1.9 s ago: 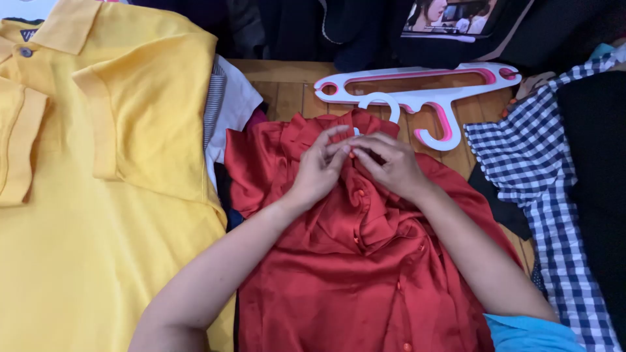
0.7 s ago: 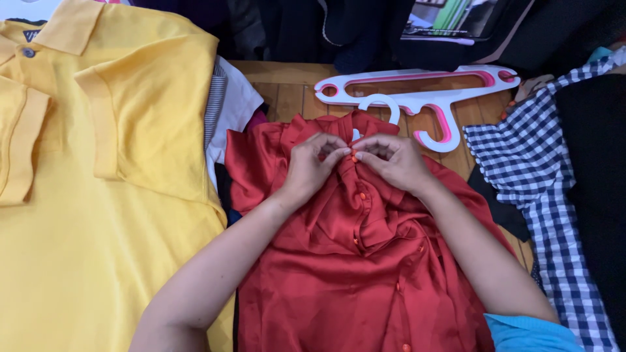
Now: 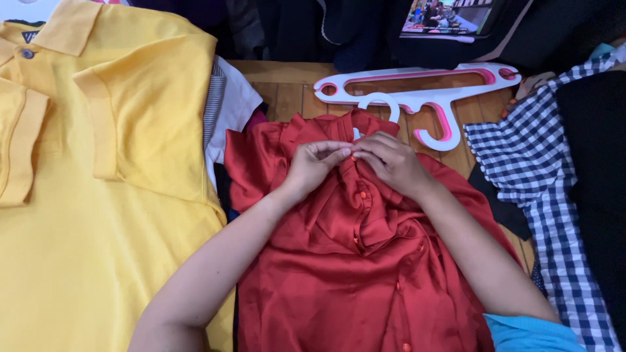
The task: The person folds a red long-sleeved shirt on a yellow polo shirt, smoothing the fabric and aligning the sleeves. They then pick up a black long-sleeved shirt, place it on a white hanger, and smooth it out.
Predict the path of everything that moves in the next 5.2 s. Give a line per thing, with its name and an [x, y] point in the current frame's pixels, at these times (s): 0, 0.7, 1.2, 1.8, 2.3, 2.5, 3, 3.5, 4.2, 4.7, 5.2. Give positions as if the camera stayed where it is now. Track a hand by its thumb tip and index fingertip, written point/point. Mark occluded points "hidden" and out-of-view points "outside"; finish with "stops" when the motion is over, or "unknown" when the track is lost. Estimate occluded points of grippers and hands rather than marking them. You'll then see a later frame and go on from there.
red satin long-sleeved shirt: [357, 249] [356, 250] [357, 250] [372, 248] [371, 245] [371, 248] [391, 247] [403, 251] [407, 260] [409, 273] [422, 266]
white plastic hanger: [377, 110] [377, 110] [378, 110] [373, 113] [366, 106] [381, 111] [437, 116] [454, 112] [445, 120] [454, 116] [454, 116]
left hand: [351, 151]/[352, 143] [350, 167]/[358, 155] [312, 149]/[311, 132] [297, 131]/[294, 110] [297, 131]/[291, 115] [303, 134]/[311, 113] [294, 160]/[284, 141] [302, 148]/[291, 137] [295, 110]/[280, 133] [331, 159]/[341, 148] [307, 170]/[293, 175]
right hand: [354, 153]/[351, 149] [355, 156]/[354, 152] [396, 150]/[400, 134] [466, 163]/[466, 173] [521, 188]/[521, 193] [489, 147]/[491, 135] [449, 141]/[454, 134] [567, 193]/[585, 184] [613, 213]/[602, 213] [372, 196]/[386, 127] [380, 147]/[372, 134]

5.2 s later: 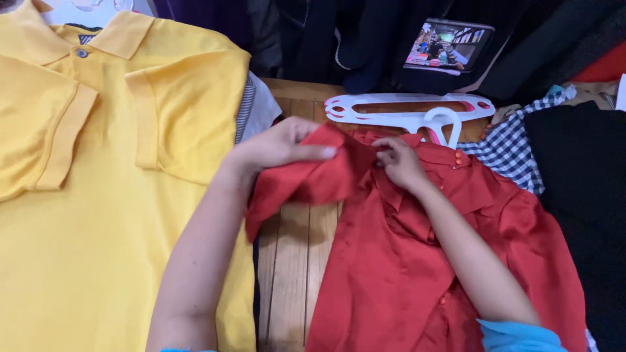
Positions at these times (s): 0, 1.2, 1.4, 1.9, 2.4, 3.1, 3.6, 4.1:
red satin long-sleeved shirt: [421, 249] [422, 261] [419, 258] [421, 255] [476, 247] [431, 259] [380, 200] [214, 173]
white plastic hanger: [443, 129] [443, 129] [443, 129] [463, 126] [528, 124] [453, 139] [466, 56] outside
left hand: [340, 155]/[328, 159] [329, 161]/[353, 140] [332, 178]/[323, 166] [345, 219]/[333, 223] [460, 337]/[455, 306] [404, 298]/[413, 300] [297, 290]/[301, 272] [97, 320]/[95, 265]
right hand: [379, 156]/[373, 144] [543, 226]/[554, 216] [492, 211]/[511, 182] [498, 192]/[510, 187] [543, 191]/[555, 201] [491, 209]/[492, 202] [475, 141]/[496, 159] [325, 55]/[350, 75]

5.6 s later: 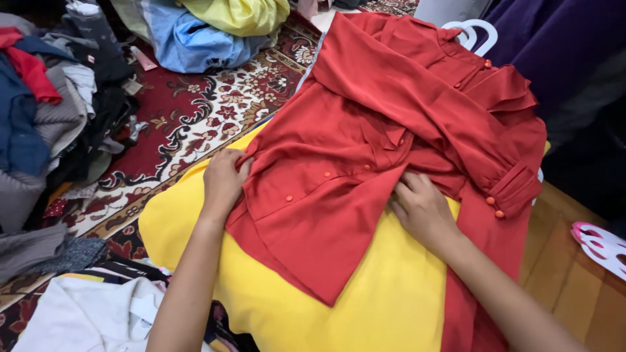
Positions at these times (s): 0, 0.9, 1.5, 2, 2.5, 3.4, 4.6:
red satin long-sleeved shirt: [391, 147] [393, 169] [385, 180] [386, 176] [387, 173] [387, 178] [391, 170]
left hand: [254, 160]/[247, 158] [251, 171]/[238, 163] [269, 152]/[269, 145] [347, 112]/[340, 117] [290, 79]/[300, 89] [331, 95]/[304, 89] [392, 132]/[384, 100]
right hand: [393, 201]/[394, 189] [366, 296]/[350, 272] [423, 263]/[423, 250] [467, 159]/[469, 154] [488, 139]/[495, 132] [485, 107]/[505, 85] [491, 255]/[531, 221]

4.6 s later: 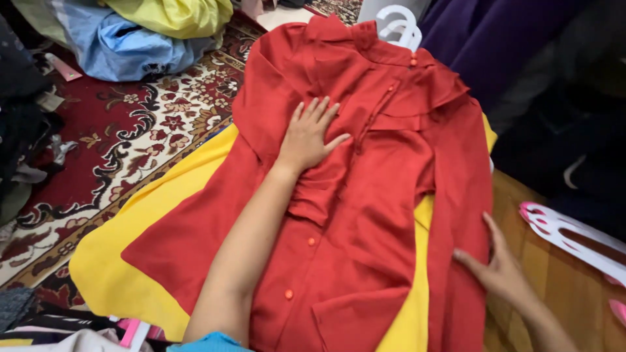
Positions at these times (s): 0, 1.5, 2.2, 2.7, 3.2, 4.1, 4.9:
red satin long-sleeved shirt: [352, 176] [338, 179] [336, 181] [330, 182] [331, 171] [335, 174] [322, 209]
left hand: [348, 137]/[337, 104] [294, 151]/[305, 146] [241, 161]/[245, 153] [313, 137]/[319, 106] [336, 169]/[332, 130] [270, 124]/[274, 110] [152, 199]/[140, 205]
right hand: [455, 250]/[485, 212] [385, 115]/[382, 108] [318, 156]/[312, 134] [305, 161]/[325, 100] [423, 90]/[448, 61] [407, 187]/[401, 166] outside

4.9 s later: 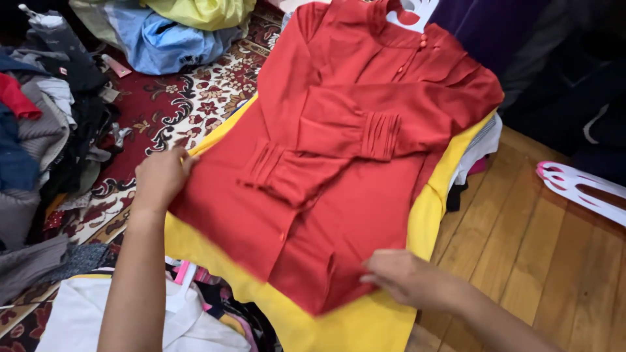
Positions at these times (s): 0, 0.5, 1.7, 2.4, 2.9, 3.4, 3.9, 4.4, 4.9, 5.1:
red satin long-sleeved shirt: [333, 156] [334, 158] [343, 121] [470, 167] stops
left hand: [194, 156]/[186, 162] [370, 110]/[367, 83] [354, 58]/[322, 30] [414, 78]/[406, 45] [421, 93]/[405, 70] [585, 260]/[624, 240] outside outside outside outside
right hand: [362, 281]/[373, 281] [398, 120]/[407, 104] [393, 78]/[414, 51] [419, 118]/[428, 98] [455, 217]/[469, 194] outside outside outside outside outside

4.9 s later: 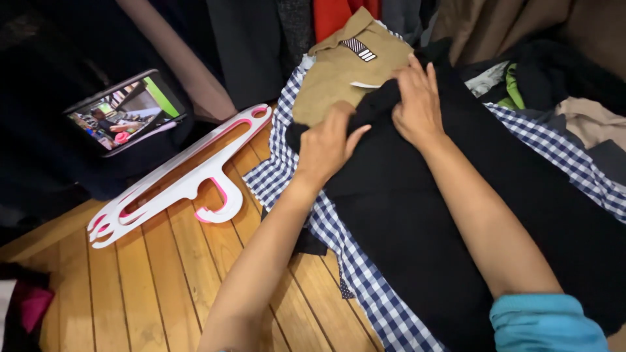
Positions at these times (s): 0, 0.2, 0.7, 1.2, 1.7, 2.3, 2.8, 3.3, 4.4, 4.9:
black long-sleeved shirt: [430, 210] [435, 213] [437, 228] [402, 251] outside outside outside outside [233, 342] outside
left hand: [369, 127]/[350, 113] [362, 142]/[333, 130] [338, 185]/[330, 178] [258, 298]/[261, 268] outside/[27, 335] [104, 329]/[93, 310] outside/[125, 347] outside/[126, 341] [143, 323]/[142, 327] outside
right hand: [408, 107]/[390, 78] [418, 97]/[399, 74] [382, 126]/[367, 106] [396, 154]/[384, 133] [233, 253]/[244, 229] [193, 281]/[195, 226] [246, 278]/[215, 250] [246, 313]/[193, 285] [251, 240]/[236, 231] [215, 314]/[221, 285]

